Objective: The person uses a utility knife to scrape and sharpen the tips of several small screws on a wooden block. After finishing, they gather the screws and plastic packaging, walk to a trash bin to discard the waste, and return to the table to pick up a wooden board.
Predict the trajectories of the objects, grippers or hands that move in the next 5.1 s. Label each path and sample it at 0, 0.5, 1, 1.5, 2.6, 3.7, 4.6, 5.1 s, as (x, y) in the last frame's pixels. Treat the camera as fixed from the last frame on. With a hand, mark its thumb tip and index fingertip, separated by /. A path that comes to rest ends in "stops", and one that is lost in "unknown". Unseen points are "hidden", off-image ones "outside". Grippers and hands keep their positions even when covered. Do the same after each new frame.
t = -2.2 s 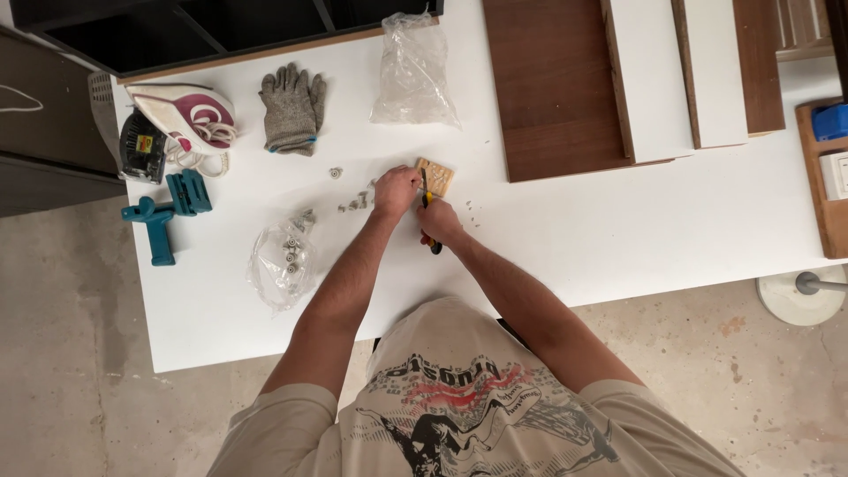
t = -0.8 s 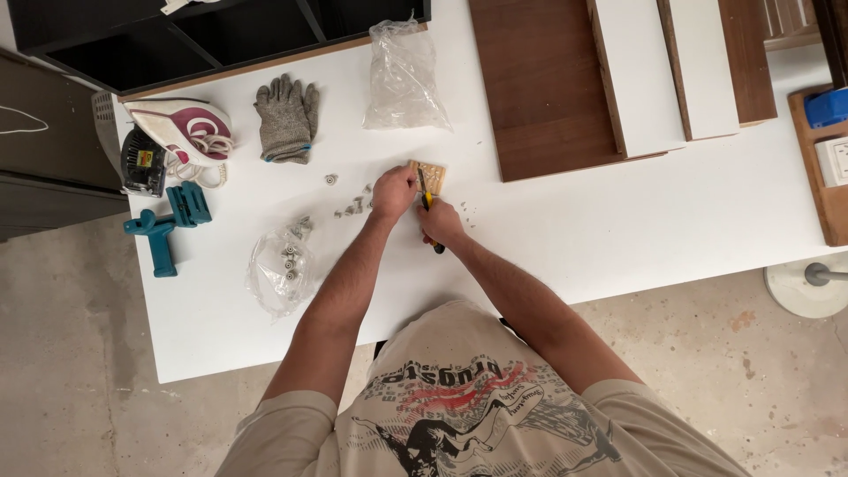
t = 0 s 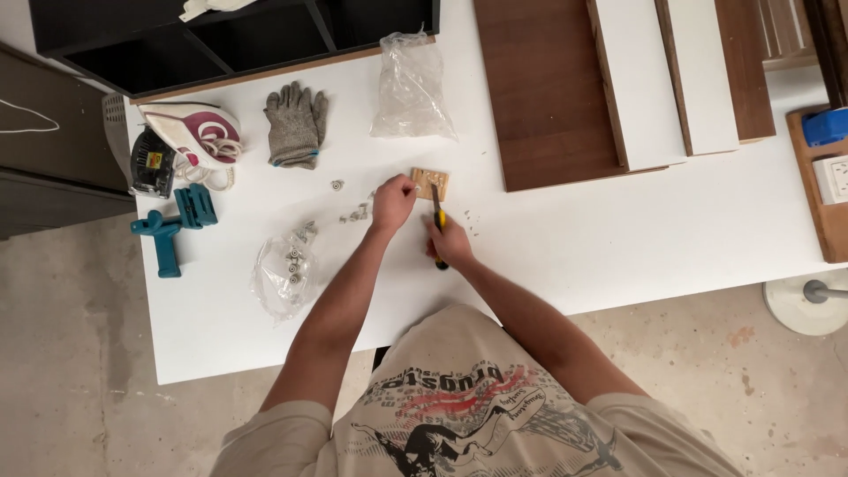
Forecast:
yellow and black utility knife: (440, 225) (445, 247) (442, 249) (444, 246) (433, 211) (434, 214) stops
small metal screw: (412, 188) (271, 268) hidden hidden hidden hidden hidden hidden
small metal screw: hidden (348, 218) (347, 220) (385, 208) (419, 186) stops
left hand: (413, 191)/(412, 189) (269, 276)/(269, 266) (346, 232)/(344, 220) (378, 209)/(379, 204) (417, 187)/(418, 187) stops
right hand: (426, 220)/(430, 235) (429, 246)/(438, 257) (425, 248)/(435, 259) (431, 244)/(438, 253) (421, 219)/(432, 223) stops

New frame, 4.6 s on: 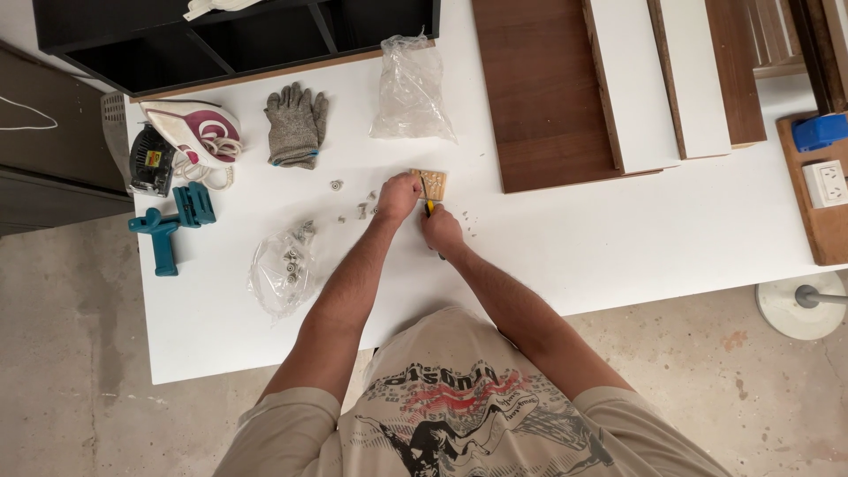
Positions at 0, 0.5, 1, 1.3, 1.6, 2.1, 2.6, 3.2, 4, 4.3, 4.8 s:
yellow and black utility knife: (432, 213) (436, 218) (430, 219) (428, 213) (428, 212) (431, 213) (444, 232) (449, 249) (447, 246) (447, 240) (456, 231)
small metal screw: (420, 187) (418, 184) (415, 185) (415, 187) (416, 185) (415, 183) (287, 258) hidden hidden hidden hidden
small metal screw: hidden hidden hidden hidden hidden hidden (358, 213) (359, 220) (416, 184) (419, 188) (428, 214)
left hand: (417, 190)/(417, 193) (416, 193)/(414, 191) (409, 190)/(409, 189) (409, 189)/(410, 190) (409, 190)/(411, 191) (409, 187)/(408, 187) (285, 264)/(283, 256) (363, 223)/(355, 220) (418, 192)/(421, 187) (420, 195)/(421, 187) (427, 220)/(433, 215)
right hand: (420, 216)/(432, 222) (424, 216)/(432, 225) (419, 218)/(429, 226) (418, 213)/(426, 222) (416, 213)/(424, 222) (419, 210)/(427, 221) (430, 230)/(440, 240) (432, 246)/(441, 259) (432, 244)/(440, 255) (435, 237)/(441, 247) (445, 228)/(450, 237)

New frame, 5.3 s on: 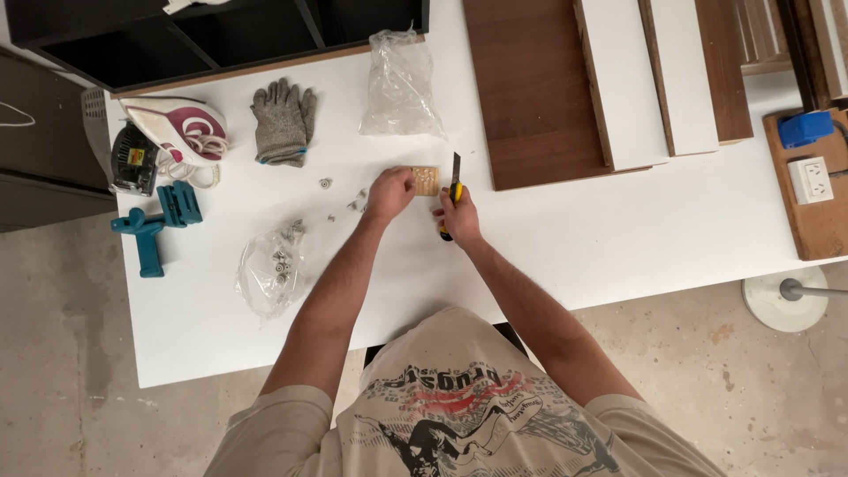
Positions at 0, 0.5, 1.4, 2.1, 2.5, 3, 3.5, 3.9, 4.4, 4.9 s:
yellow and black utility knife: (453, 196) (455, 226) (434, 243) (431, 239) (430, 237) (455, 247) (456, 252) (454, 252) (453, 251) (437, 233)
small wooden block: (421, 182) (420, 209) stops
small metal screw: (411, 184) (404, 211) (415, 214) (413, 215) (414, 218) (373, 232) (273, 264) hidden hidden hidden
small metal screw: hidden hidden hidden hidden hidden hidden (352, 209) (349, 208) (402, 210) (420, 210)
left hand: (414, 187)/(411, 183) (410, 213)/(407, 208) (415, 218)/(412, 212) (418, 222)/(412, 216) (416, 224)/(412, 219) (375, 236)/(372, 227) (268, 270)/(275, 261) (348, 223)/(348, 211) (403, 212)/(403, 204) (418, 213)/(419, 211)
right hand: (443, 192)/(446, 197) (444, 224)/(446, 231) (424, 242)/(433, 247) (430, 246)/(435, 243) (430, 244)/(434, 241) (443, 245)/(445, 254) (443, 249)/(446, 259) (440, 250)/(445, 258) (442, 249)/(447, 256) (428, 236)/(438, 240)

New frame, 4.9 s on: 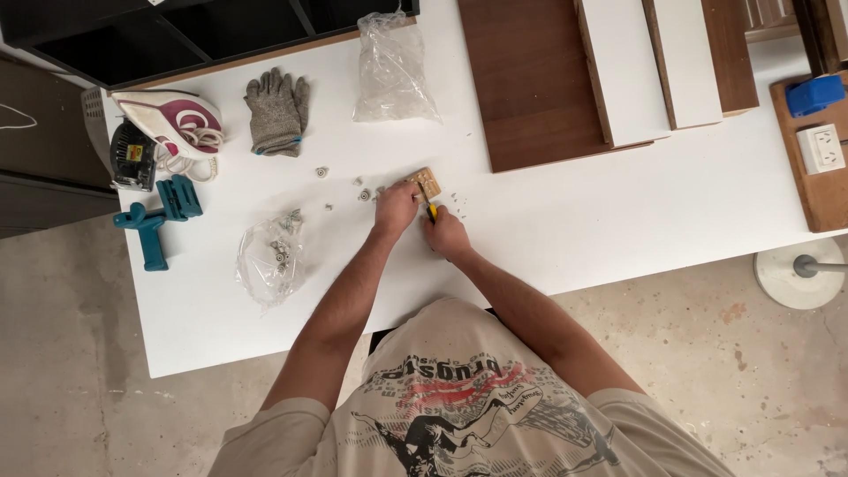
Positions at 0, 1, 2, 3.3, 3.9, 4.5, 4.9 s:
small metal screw: (417, 195) (406, 197) (395, 209) (411, 198) (411, 198) (414, 191) (415, 192)
left hand: (415, 198)/(416, 196) (404, 197)/(410, 194) (399, 216)/(394, 202) (411, 200)/(410, 198) stops
right hand: (425, 220)/(435, 224) (426, 214)/(435, 224) (437, 206)/(437, 208) (414, 219)/(428, 224) stops

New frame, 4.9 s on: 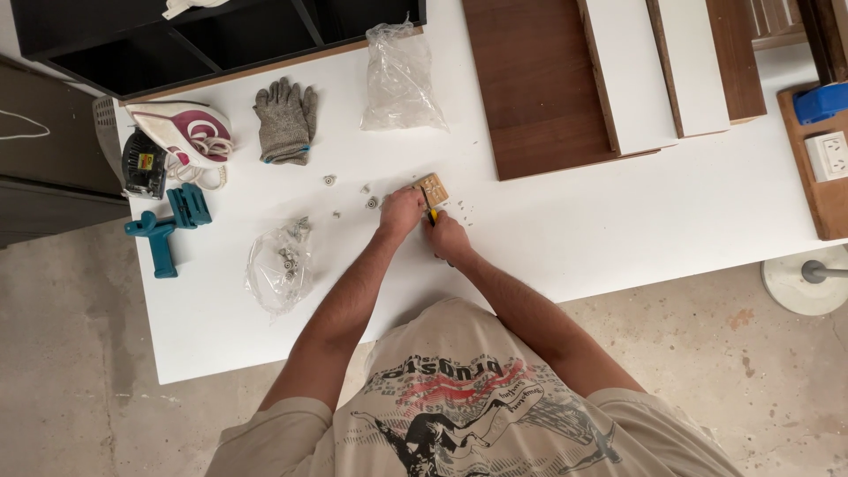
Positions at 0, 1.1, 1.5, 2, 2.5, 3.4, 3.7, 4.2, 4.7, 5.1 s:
small metal screw: (421, 199) (270, 271) hidden hidden hidden hidden hidden hidden hidden hidden
small metal screw: hidden (369, 205) (369, 205) (369, 206) (416, 201) (421, 201) stops
left hand: (420, 205)/(421, 207) (270, 273)/(268, 274) (329, 229)/(327, 222) (376, 207)/(369, 204) (417, 205)/(415, 198) (422, 205)/(420, 202) (423, 203)/(419, 204) (418, 202)/(417, 198) (423, 200)/(421, 196) (425, 200)/(421, 198)

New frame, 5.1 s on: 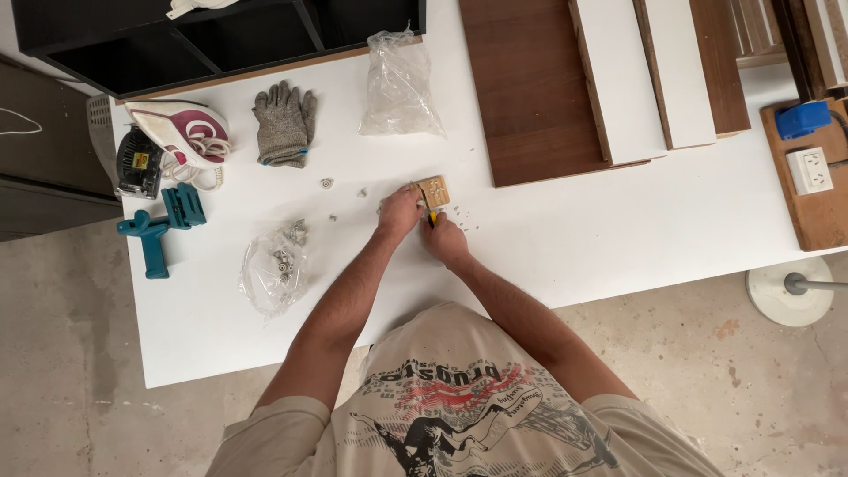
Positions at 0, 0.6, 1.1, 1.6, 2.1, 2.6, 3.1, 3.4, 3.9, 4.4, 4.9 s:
yellow and black utility knife: (436, 223) (434, 219) (444, 241) (443, 241) (444, 239) (445, 234) (440, 225) stops
small metal screw: (421, 203) (419, 200) (285, 255) hidden hidden hidden hidden hidden hidden hidden hidden
small metal screw: (333, 217) (333, 217) (333, 217) (333, 217) (332, 213) (418, 200) stops
left hand: (421, 205)/(418, 203) (420, 203)/(417, 201) (291, 261)/(283, 249) (276, 252)/(280, 245) (335, 218)/(335, 215) (421, 202)/(423, 199) stops
right hand: (423, 224)/(436, 229) (420, 218)/(431, 226) (429, 236)/(437, 251) (430, 236)/(437, 248) (429, 234)/(438, 245) (431, 227)/(440, 240) (428, 223)/(441, 226) stops

